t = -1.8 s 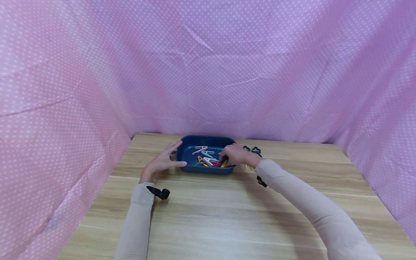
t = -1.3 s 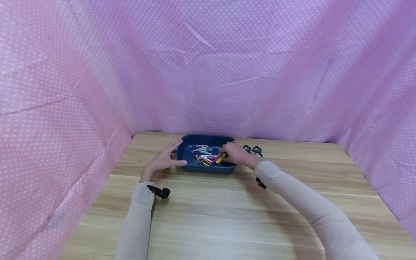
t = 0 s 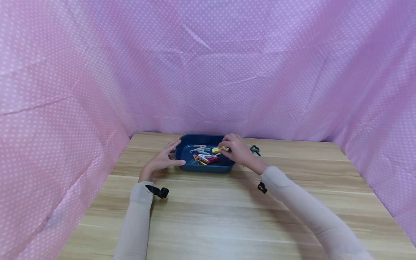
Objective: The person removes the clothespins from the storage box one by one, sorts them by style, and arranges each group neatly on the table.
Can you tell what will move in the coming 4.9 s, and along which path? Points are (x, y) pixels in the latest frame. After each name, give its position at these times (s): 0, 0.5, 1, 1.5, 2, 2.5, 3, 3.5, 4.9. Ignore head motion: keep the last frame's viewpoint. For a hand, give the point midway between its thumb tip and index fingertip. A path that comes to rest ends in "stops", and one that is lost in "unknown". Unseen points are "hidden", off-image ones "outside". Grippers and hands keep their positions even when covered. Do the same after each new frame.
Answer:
yellow clothespin: (219, 149) (233, 149) (251, 147) (265, 152) (269, 158) (271, 162) (270, 167) (270, 166) (268, 163)
right hand: (218, 151) (232, 149) (252, 149) (267, 155) (272, 160) (274, 164) (275, 166) (276, 169) (272, 170)

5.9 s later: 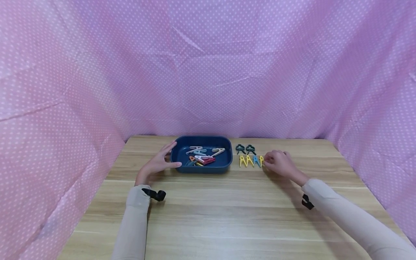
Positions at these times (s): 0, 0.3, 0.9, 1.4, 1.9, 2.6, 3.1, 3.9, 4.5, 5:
right hand: (264, 163) (260, 161) (253, 156) (234, 151) (217, 151) (199, 162) (197, 165) (199, 161) (195, 161) (195, 162)

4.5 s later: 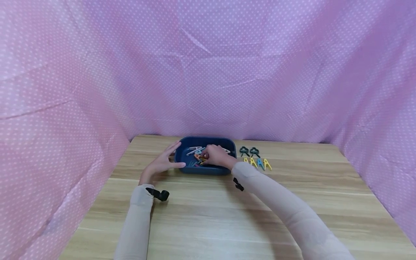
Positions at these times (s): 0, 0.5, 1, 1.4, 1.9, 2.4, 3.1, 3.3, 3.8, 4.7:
yellow clothespin: (203, 162) (204, 161) (206, 159) (207, 158) (206, 157) (206, 156) (208, 153) (212, 153) (230, 153) (269, 160)
right hand: (199, 162) (200, 163) (202, 162) (201, 161) (201, 160) (205, 158) (207, 155) (210, 154) (229, 154) (269, 160)

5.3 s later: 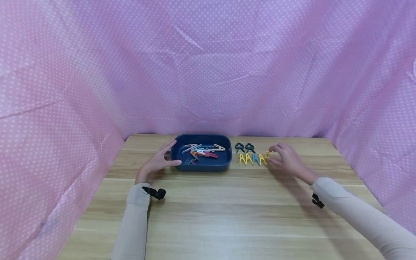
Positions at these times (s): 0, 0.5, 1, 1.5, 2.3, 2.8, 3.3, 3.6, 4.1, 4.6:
right hand: (269, 156) (273, 158) (276, 162) (275, 166) (275, 166) (275, 166) (275, 166) (275, 167) (274, 164) (268, 156)

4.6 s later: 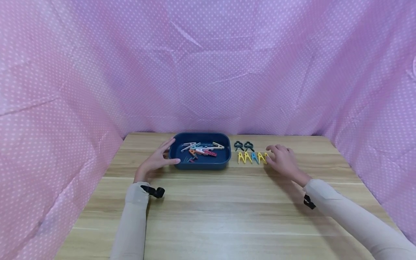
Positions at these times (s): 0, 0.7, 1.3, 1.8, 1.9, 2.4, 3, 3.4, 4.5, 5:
right hand: (267, 154) (239, 146) (215, 147) (208, 152) (207, 152) (204, 151) (204, 155) stops

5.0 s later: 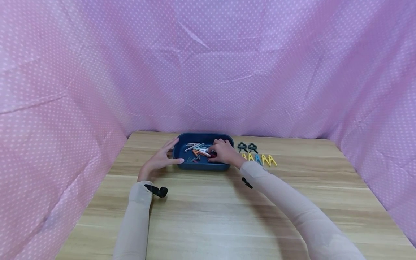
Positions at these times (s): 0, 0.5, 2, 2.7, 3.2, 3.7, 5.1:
red clothespin: (213, 155) (213, 154) (210, 149) (216, 149) (232, 146) (252, 147) (281, 157)
right hand: (207, 158) (207, 158) (206, 150) (215, 151) (233, 147) (254, 148) (284, 160)

